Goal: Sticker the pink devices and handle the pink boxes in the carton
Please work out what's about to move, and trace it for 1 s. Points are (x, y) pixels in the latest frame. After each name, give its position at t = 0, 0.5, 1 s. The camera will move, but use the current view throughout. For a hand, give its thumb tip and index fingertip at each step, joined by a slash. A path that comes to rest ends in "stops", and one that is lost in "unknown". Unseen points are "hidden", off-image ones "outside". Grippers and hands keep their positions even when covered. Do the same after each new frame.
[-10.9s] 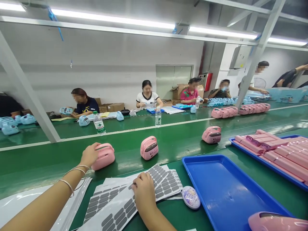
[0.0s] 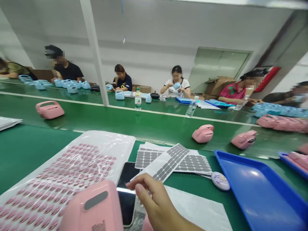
pink device with handle: (130, 150) (141, 126) (154, 125)
sheet of gray stickers: (163, 166) (160, 166) (167, 158)
right hand: (137, 180)/(130, 184) (153, 158)/(154, 151) (150, 157)/(154, 150)

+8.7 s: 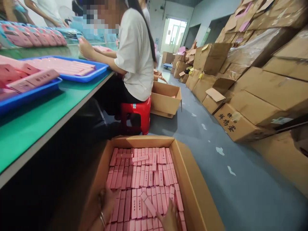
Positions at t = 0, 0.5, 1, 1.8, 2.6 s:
bunch of slim pink boxes: hidden hidden (131, 215) (125, 213) (140, 201)
left hand: (117, 184)/(109, 182) (122, 180)/(116, 169) unknown
right hand: (162, 212)/(170, 200) (153, 208)/(152, 200) (143, 217)/(143, 209) (155, 190)/(157, 181) (144, 194)/(146, 189)

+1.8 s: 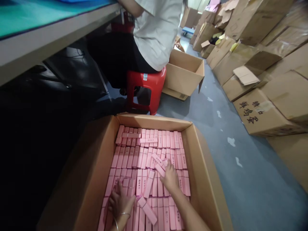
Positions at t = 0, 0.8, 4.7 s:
bunch of slim pink boxes: (129, 189) (145, 181) hidden
left hand: (133, 191)/(117, 180) (148, 184)/(135, 171) unknown
right hand: (161, 172)/(164, 164) (150, 176)/(151, 171) unknown

